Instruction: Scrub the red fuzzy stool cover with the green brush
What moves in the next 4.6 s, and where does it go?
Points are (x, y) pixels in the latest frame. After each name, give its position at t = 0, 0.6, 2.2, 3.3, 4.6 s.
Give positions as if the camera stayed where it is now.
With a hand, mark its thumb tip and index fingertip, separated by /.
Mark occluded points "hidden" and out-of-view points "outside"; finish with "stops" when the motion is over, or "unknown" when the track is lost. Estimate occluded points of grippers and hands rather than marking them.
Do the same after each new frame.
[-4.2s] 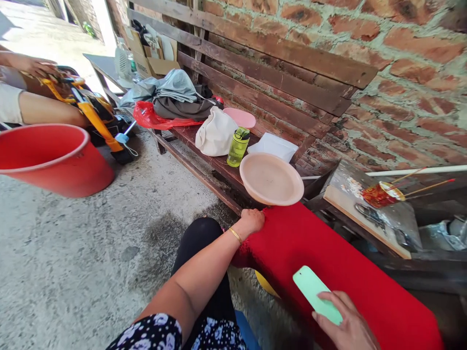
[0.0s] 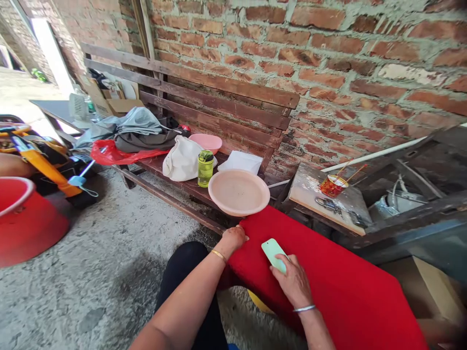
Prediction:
green scrub brush: (275, 256) (304, 272) (302, 297) (295, 232) (319, 238)
right hand: (277, 266)/(276, 258) (306, 285)/(304, 275) (314, 317)/(306, 299) (295, 242)/(295, 235) (317, 246)/(318, 243)

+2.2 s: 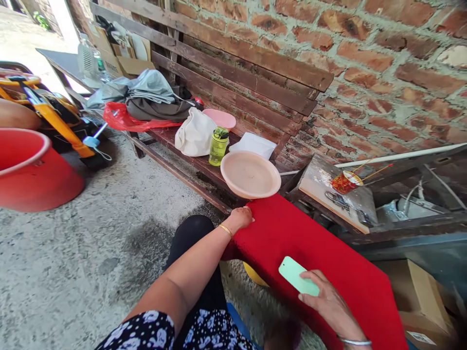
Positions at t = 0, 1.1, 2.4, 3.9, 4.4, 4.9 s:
green scrub brush: (298, 277) (299, 221) (322, 230) (289, 221) (369, 283) (343, 260)
right hand: (307, 295)/(301, 280) (299, 230)/(298, 224) (319, 237)/(320, 234) (290, 231)/(290, 224) (366, 288)/(364, 286) (340, 266)/(338, 264)

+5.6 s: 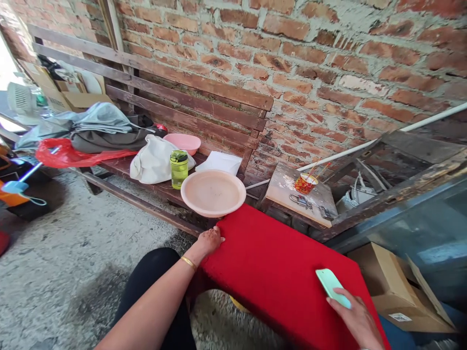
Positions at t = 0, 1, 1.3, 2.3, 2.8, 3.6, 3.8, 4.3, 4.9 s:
green scrub brush: (333, 289) (324, 289) (378, 329) (368, 326) (279, 278) (326, 302) (288, 297) outside (317, 323)
right hand: (332, 296)/(331, 292) (325, 298)/(322, 290) (374, 329)/(375, 327) (366, 331)/(362, 321) (281, 292)/(278, 282) (328, 316)/(325, 305) (291, 314)/(288, 303) outside (326, 346)/(318, 328)

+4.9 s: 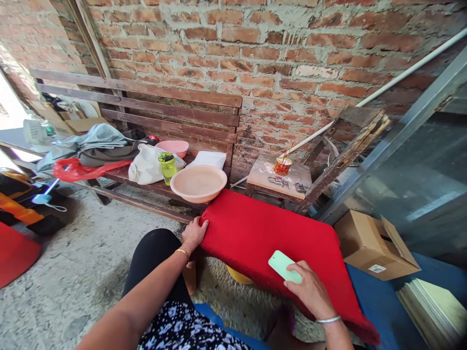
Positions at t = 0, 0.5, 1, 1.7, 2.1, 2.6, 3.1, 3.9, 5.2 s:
green scrub brush: (285, 267) (338, 283) (337, 284) (266, 261) (278, 251) (289, 256) (249, 238) (280, 240) (256, 227)
right hand: (290, 280)/(287, 271) (337, 291)/(337, 284) (336, 292)/(334, 282) (271, 273)/(268, 267) (277, 261)/(278, 256) (289, 263)/(289, 260) (251, 246)/(251, 242) (278, 248)/(279, 244) (257, 236)/(257, 229)

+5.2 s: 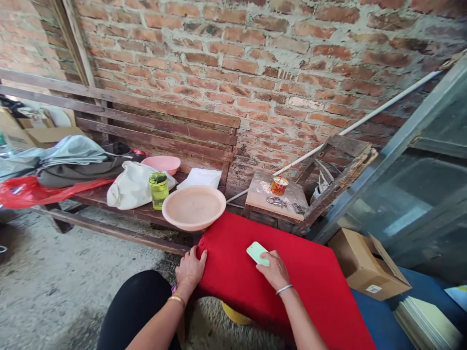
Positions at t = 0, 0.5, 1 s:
green scrub brush: (258, 255) (338, 291) (265, 276)
right hand: (260, 266)/(259, 258) (334, 298)/(334, 291) (266, 297)/(265, 283)

